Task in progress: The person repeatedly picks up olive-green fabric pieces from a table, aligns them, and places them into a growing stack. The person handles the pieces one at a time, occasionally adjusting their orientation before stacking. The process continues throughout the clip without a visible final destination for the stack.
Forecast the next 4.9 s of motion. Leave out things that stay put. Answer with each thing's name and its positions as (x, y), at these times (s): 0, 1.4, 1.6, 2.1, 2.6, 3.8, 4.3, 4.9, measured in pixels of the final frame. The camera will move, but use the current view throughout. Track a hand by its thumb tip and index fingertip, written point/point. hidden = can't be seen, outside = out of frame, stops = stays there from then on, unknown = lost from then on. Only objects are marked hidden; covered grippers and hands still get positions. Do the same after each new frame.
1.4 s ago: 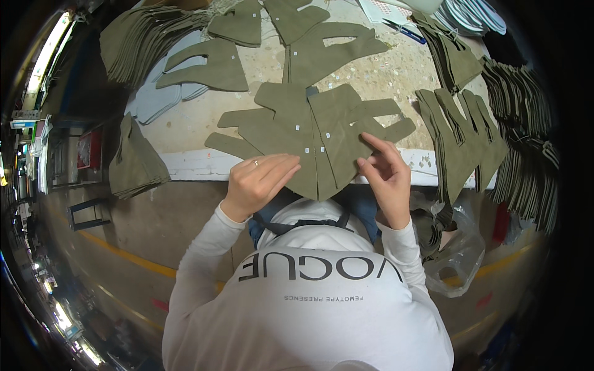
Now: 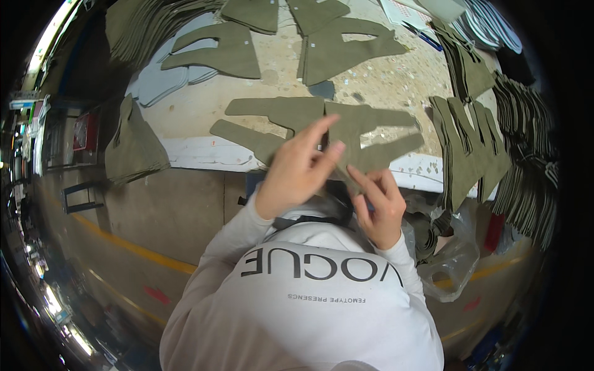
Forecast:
olive fabric piece with long prongs: (265, 134) (365, 150) (311, 154) (325, 153) (334, 145) (422, 141) (412, 96) (333, 125)
olive fabric piece with long prongs: (367, 134) (296, 145) (269, 142) (284, 156) (206, 158) (313, 139) (281, 124) (296, 139)
olive fabric piece with short lobes: (292, 116) (419, 152) (365, 137) (351, 138) (369, 136) (448, 133) (437, 119) (356, 151)
olive fabric piece with short lobes: (351, 139) (273, 139) (273, 139) (274, 140) (192, 149) (285, 135) (263, 131) (284, 161)
left hand: (329, 146)/(332, 118) (231, 140)/(233, 119) (229, 139)/(232, 121) (251, 148)/(253, 120) (170, 162)/(164, 114) (268, 153)/(266, 119) (261, 160)/(247, 133) (283, 193)/(269, 164)
right hand: (350, 195)/(351, 170) (456, 171)/(444, 110) (393, 144)/(383, 103) (369, 144)/(364, 114) (388, 137)/(386, 113) (465, 140)/(463, 112) (453, 142)/(468, 103) (364, 179)/(379, 141)

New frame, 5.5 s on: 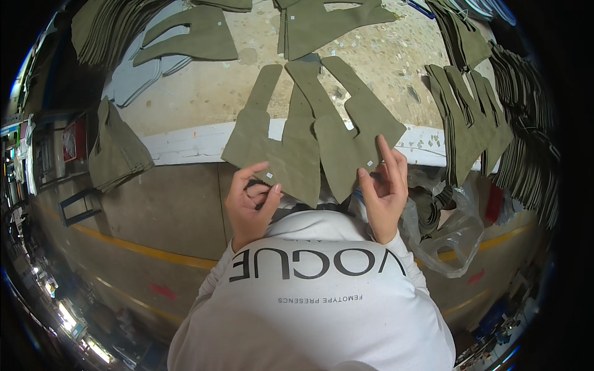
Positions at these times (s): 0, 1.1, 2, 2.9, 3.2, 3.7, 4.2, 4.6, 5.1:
olive fabric piece with long prongs: (339, 116) (262, 118) (114, 108) (97, 16) (97, 16) hidden hidden hidden hidden
olive fabric piece with long prongs: (283, 125) (287, 133) (106, 126) hidden hidden hidden hidden hidden hidden
olive fabric piece with long prongs: (200, 35) (200, 35) (200, 35) (194, 27) (197, 25) (266, 105) (270, 111) stops
olive fabric piece with long prongs: (320, 23) (320, 23) (320, 23) (322, 12) (325, 10) (336, 93) (333, 105) stops
left hand: (276, 187)/(261, 161) (246, 179)/(221, 145) (105, 154)/(72, 132) (233, 63)/(229, 50) (217, 47)/(214, 41) (298, 163)/(300, 155) (292, 161)/(294, 152) (252, 9)/(243, 2) (254, 9)/(243, 3)
right hand: (362, 173)/(379, 137) (259, 183)/(230, 144) (338, 93)/(327, 79) (321, 52)/(309, 36) (329, 33)/(329, 29) (353, 149)/(346, 133) (349, 152)/(346, 131) (342, 61)/(337, 52) (284, 6)/(290, 2)

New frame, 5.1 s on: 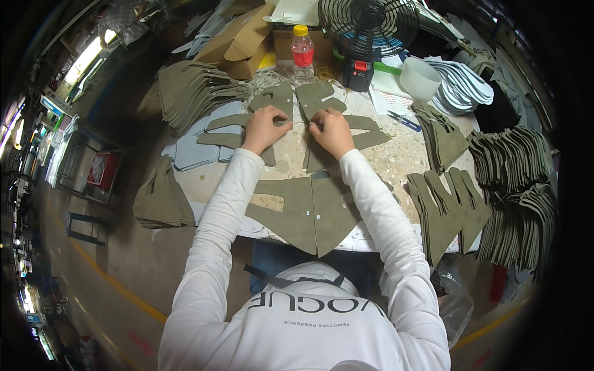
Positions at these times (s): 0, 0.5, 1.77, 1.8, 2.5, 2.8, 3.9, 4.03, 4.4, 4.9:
olive fabric piece with long prongs: (290, 209) (290, 209) (290, 209) (272, 226) (269, 216) (280, 227) stops
olive fabric piece with short lobes: (277, 98) (279, 102) (298, 208) stops
olive fabric piece with short lobes: (316, 98) (330, 106) (346, 187) stops
small sticker: hidden hidden hidden hidden hidden hidden (380, 96) (380, 97) (380, 98) (349, 80)
left hand: (290, 125)/(283, 118) (276, 106)/(273, 102) (257, 218)/(246, 204) (252, 215)/(242, 201) (242, 208)/(237, 197) (227, 167)/(225, 157) (377, 100)/(376, 98) (377, 100)/(375, 98) (378, 100)/(376, 99) (211, 151)/(223, 143)
right hand: (311, 127)/(316, 123) (348, 94)/(352, 92) (328, 235)/(323, 219) (322, 232)/(317, 216) (267, 218)/(267, 205) (345, 136)/(337, 130) (380, 99)/(382, 95) (380, 99)/(383, 96) (381, 97)/(383, 97) (356, 80)/(351, 82)

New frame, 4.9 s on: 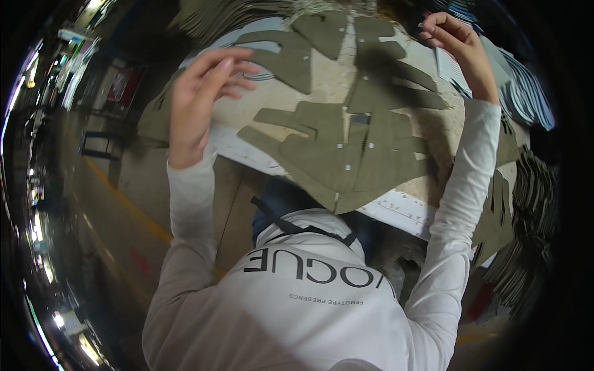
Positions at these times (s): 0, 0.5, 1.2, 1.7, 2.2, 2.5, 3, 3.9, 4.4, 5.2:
olive fabric piece with long prongs: (283, 156) (283, 156) (291, 172) (277, 144) (282, 135) (283, 148) (283, 148) (289, 148) (281, 148) (274, 153)
olive fabric piece with long prongs: (367, 185) (367, 185) (367, 185) (367, 185) (367, 185) (367, 185) (367, 185) (391, 167) (399, 150) (307, 146)
olive fabric piece with short lobes: (320, 144) (320, 144) (320, 144) (320, 144) (320, 144) (320, 144) (323, 139) (318, 153) (314, 155) (295, 129)
olive fabric piece with short lobes: (388, 147) (388, 147) (388, 147) (388, 147) (388, 147) (388, 147) (386, 147) (368, 158) (377, 149) hidden
small sticker: (421, 26) (272, 152) (270, 149) (266, 149) (270, 141) (265, 150) stops
left hand: (231, 62)/(249, 56) (224, 147)/(226, 138) (266, 134)/(265, 123) (266, 133)/(261, 127) (263, 133)/(259, 125) (253, 133)/(247, 118) (305, 175)/(315, 167) (306, 193)/(314, 188) (288, 198)/(292, 197) (305, 200)/(315, 200)
right hand: (429, 30)/(423, 30) (275, 149)/(278, 142) (279, 147)/(280, 142) (276, 150)/(279, 141) (272, 153)/(275, 146) (329, 152)/(333, 142) (379, 191)/(376, 172) (349, 205)/(351, 186) (371, 172)/(378, 144) (330, 167)/(328, 146)

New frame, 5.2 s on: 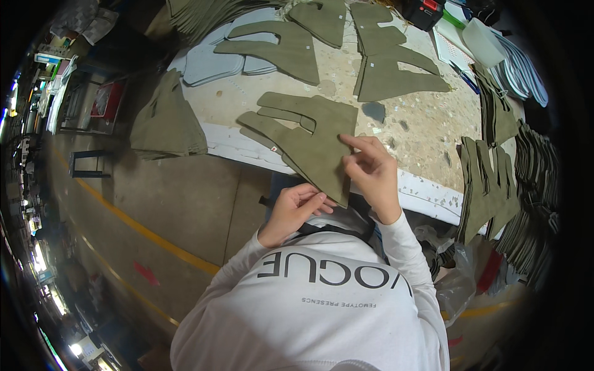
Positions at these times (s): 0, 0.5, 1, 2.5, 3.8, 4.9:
olive fabric piece with long prongs: (283, 150) (300, 130) hidden hidden hidden hidden
olive fabric piece with long prongs: (316, 139) (314, 138) (287, 113) outside hidden hidden
olive fabric piece with long prongs: (288, 50) (288, 50) (288, 50) (286, 40) (329, 138) (336, 155)
olive fabric piece with long prongs: (392, 76) (392, 76) (392, 76) (394, 67) (388, 142) (390, 143)
left hand: (321, 196)/(330, 194) (306, 175)/(308, 157) (283, 119)/(311, 83) (308, 78)/(311, 71) (338, 194)/(353, 183) (416, 47)/(415, 44)
right hand: (345, 159)/(341, 137) (359, 163)/(369, 128) (365, 126)/(361, 103) (377, 93)/(375, 85) (372, 162)/(375, 127) (468, 43)/(465, 39)

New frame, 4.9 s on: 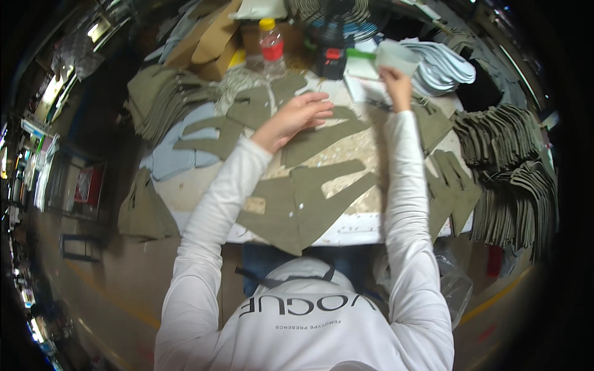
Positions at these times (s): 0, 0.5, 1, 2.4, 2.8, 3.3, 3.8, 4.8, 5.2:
olive fabric piece with long prongs: (274, 211) (274, 211) (274, 211) (274, 198) (278, 195) (275, 199) (276, 199) (274, 208) (274, 208)
small sticker: hidden (362, 89) (363, 88) (240, 218) (236, 217) stops
left hand: (324, 103)/(327, 99) (359, 90)/(356, 87) (357, 90)/(355, 88) (231, 205)/(221, 192) (232, 207)/(223, 193) (229, 208)/(220, 194) (228, 209)/(219, 193) (268, 127)/(268, 114) (266, 130)/(265, 121)
right hand: (381, 71)/(378, 67) (364, 89)/(365, 86) (363, 90)/(365, 90) (241, 215)/(241, 212) (241, 218)/(239, 212) (239, 223)/(241, 219) (237, 222)/(240, 217) (301, 109)/(294, 100) (296, 122)/(291, 113)

